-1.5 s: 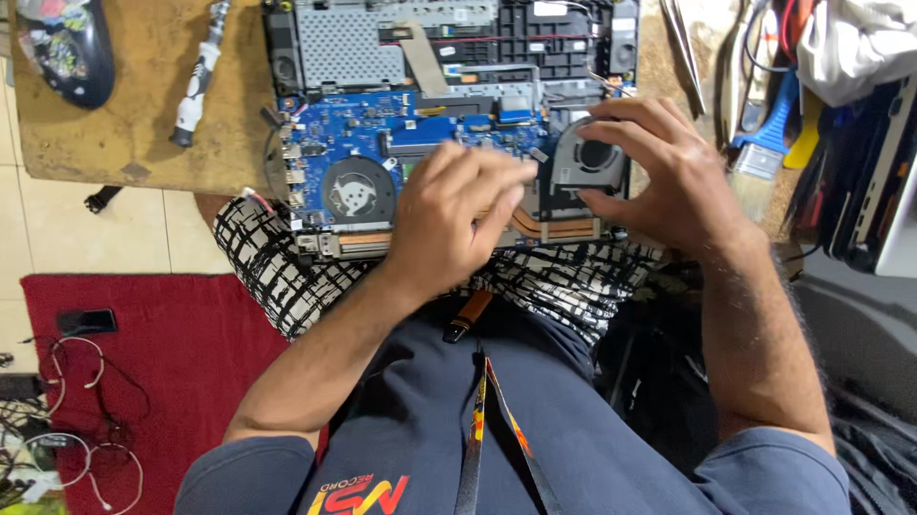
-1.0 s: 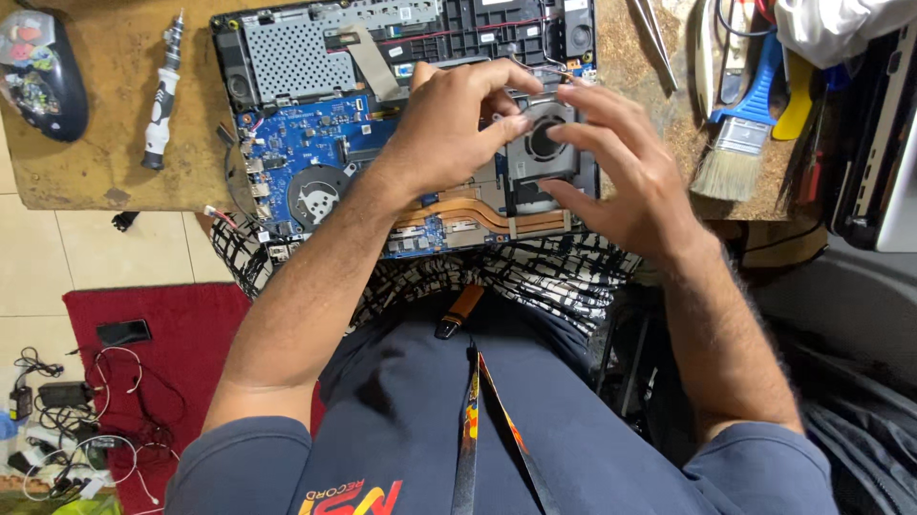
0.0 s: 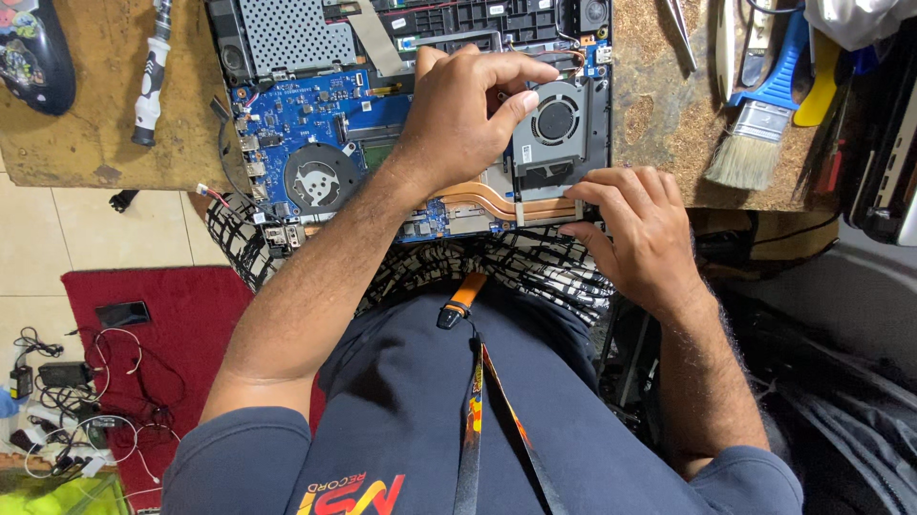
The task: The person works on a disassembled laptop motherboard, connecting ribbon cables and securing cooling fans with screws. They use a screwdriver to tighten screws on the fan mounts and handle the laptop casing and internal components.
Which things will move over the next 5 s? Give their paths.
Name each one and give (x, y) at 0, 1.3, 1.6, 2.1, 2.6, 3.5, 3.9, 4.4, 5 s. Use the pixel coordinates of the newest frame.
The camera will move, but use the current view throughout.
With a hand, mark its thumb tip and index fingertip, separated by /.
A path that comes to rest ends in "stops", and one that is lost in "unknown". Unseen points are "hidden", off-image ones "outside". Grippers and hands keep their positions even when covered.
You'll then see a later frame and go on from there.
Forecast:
silver laptop cooling fan with slotted hub: (553, 122) (551, 148) (553, 151) (555, 151) (555, 147) (553, 141) (534, 137) (529, 151) (529, 151)
left hand: (534, 97)/(555, 82) (552, 180)/(549, 108) (553, 180)/(555, 112) (553, 181)/(553, 112) (529, 189)/(518, 148) (558, 245)/(568, 167) (567, 243)/(572, 165) (490, 102)/(484, 100) (500, 91)/(495, 106)
right hand: (562, 221)/(574, 193) (552, 222)/(593, 175) (560, 217)/(593, 186) (557, 220)/(582, 191) (588, 163)/(604, 135) (568, 81)/(570, 79) (529, 98)/(534, 93) (525, 104)/(534, 108) (529, 101)/(535, 108)

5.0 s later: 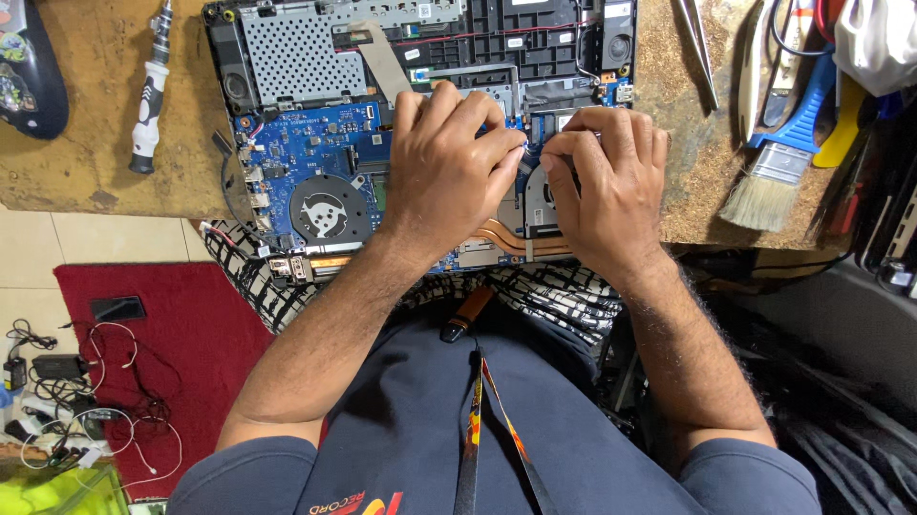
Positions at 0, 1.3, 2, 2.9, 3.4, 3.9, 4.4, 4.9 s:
silver laptop cooling fan with slotted hub: (545, 197) (576, 181) (566, 186) stops
silver laptop cooling fan with black hub: hidden hidden hidden hidden hidden hidden (238, 101) (296, 214)
left hand: (517, 134)/(511, 149) (565, 218)/(577, 192) (551, 238)/(564, 215) (201, 246)/(193, 223) (214, 235)/(163, 197) (170, 230)/(124, 192) (225, 119)/(177, 52) (296, 223)/(228, 174)
right hand: (548, 149)/(552, 152) (600, 185)/(616, 158) (623, 187)/(631, 155) outside unknown

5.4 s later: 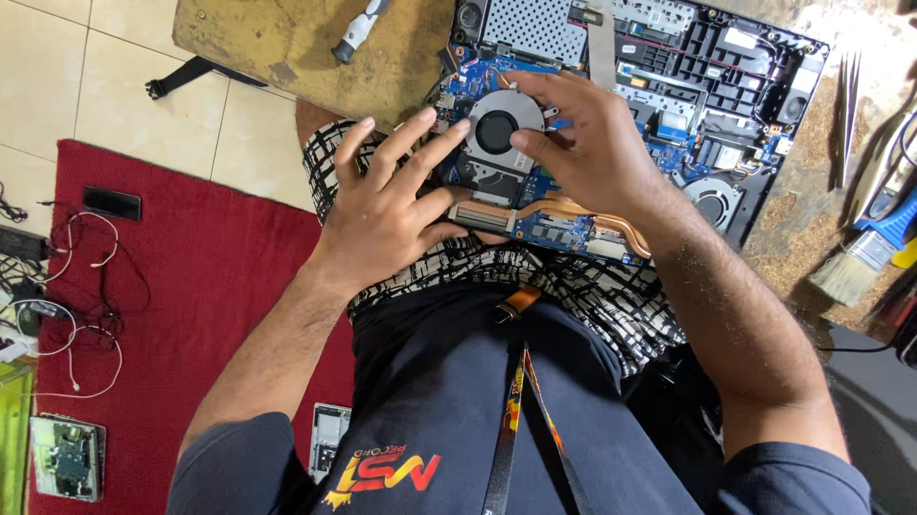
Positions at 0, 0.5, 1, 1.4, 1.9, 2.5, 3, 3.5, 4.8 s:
silver laptop cooling fan with black hub: (499, 132) (495, 140) (489, 165) (490, 163) (490, 163) (500, 159) (491, 165) stops
left hand: (482, 224)/(445, 199) (474, 227)/(444, 203) (484, 222)/(457, 202) (458, 225)/(430, 212) (457, 225)/(445, 208) (512, 222)/(506, 169) (487, 100)/(481, 95) (493, 94)/(476, 96) (477, 63)/(472, 95)
right hand: (515, 133)/(507, 75) (510, 133)/(507, 93) (503, 142)/(502, 117) (471, 191)/(471, 110) (465, 195)/(471, 113) (530, 141)/(533, 94) (506, 177)/(510, 151) (512, 174)/(510, 147) (507, 108)/(503, 105)

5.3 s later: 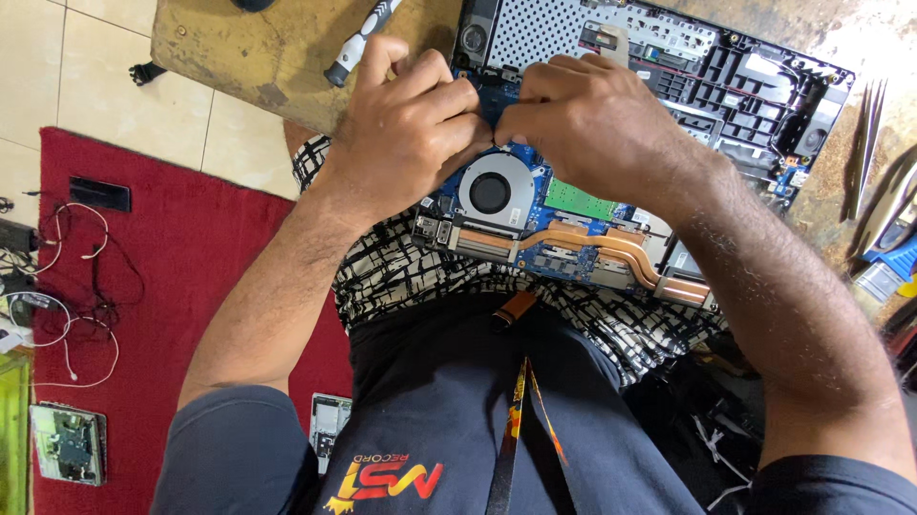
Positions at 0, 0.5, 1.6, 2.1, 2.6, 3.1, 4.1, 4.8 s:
left hand: (482, 105)/(456, 131) (497, 113)/(454, 134) (498, 114)/(459, 131) (446, 129)/(444, 103) (471, 191)/(463, 178) (429, 190)/(417, 151) (470, 196)/(467, 180) (585, 115)/(566, 113)
right hand: (529, 124)/(500, 134) (522, 118)/(502, 133) (515, 130)/(504, 133) (523, 126)/(500, 139) (489, 140)/(492, 142) (479, 184)/(474, 142) (606, 147)/(616, 122) (602, 125)/(611, 111)

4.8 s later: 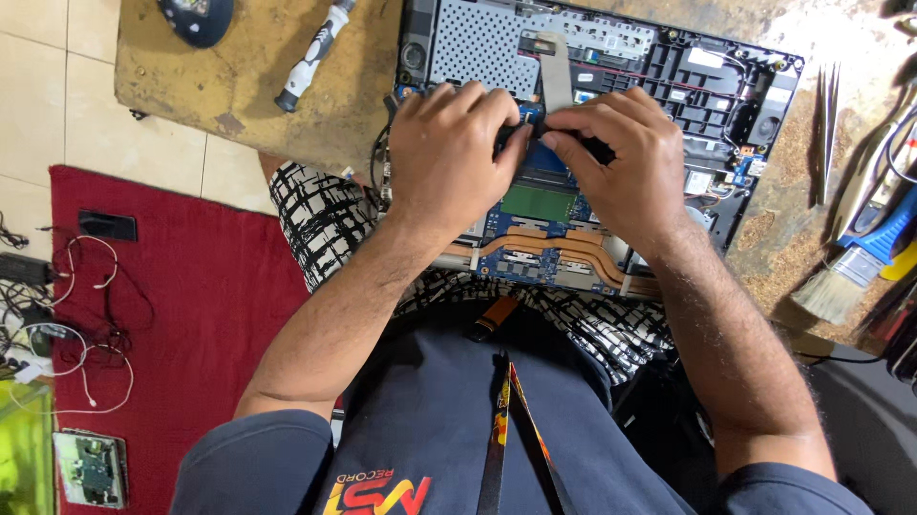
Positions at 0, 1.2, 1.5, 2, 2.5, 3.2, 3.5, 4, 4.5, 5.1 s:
left hand: (527, 123)/(508, 123) (495, 158)/(499, 148) (503, 157)/(501, 140) (512, 151)/(518, 133) (367, 137)/(378, 118) (372, 149)/(367, 135) (368, 143)/(354, 148) (364, 140)/(349, 152) (367, 143)/(362, 144) (420, 247)/(389, 178)
right hand: (544, 131)/(552, 117) (530, 127)/(533, 125) (529, 126)/(535, 123) (532, 129)/(538, 121) (585, 163)/(585, 137) (405, 111)/(403, 100) (407, 109)/(403, 105) (413, 106)/(398, 107) (405, 120)/(419, 113) (596, 194)/(604, 176)

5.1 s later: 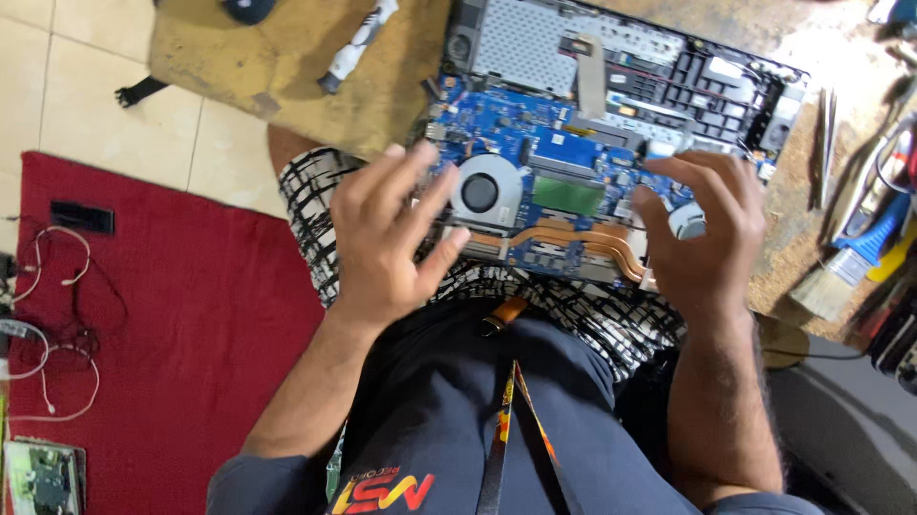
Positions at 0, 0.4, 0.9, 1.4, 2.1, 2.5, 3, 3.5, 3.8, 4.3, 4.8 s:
left hand: (468, 228)/(443, 158) (526, 264)/(527, 202) (649, 189)/(651, 179) (649, 175)/(652, 166) (631, 158)/(649, 144) (633, 160)/(651, 151) (638, 163)/(652, 145) (634, 159)/(650, 146) (632, 159)/(652, 145) (627, 157)/(644, 149) (653, 167)/(667, 155)
right hand: (631, 185)/(641, 168) (715, 213)/(727, 205) (676, 138)/(677, 131) (672, 149)/(669, 141) (663, 156)/(665, 159) (665, 153)/(662, 155) (664, 159)/(657, 153) (679, 158)/(654, 153) (690, 158)/(660, 152) (648, 160)/(659, 152) (685, 175)/(689, 150)

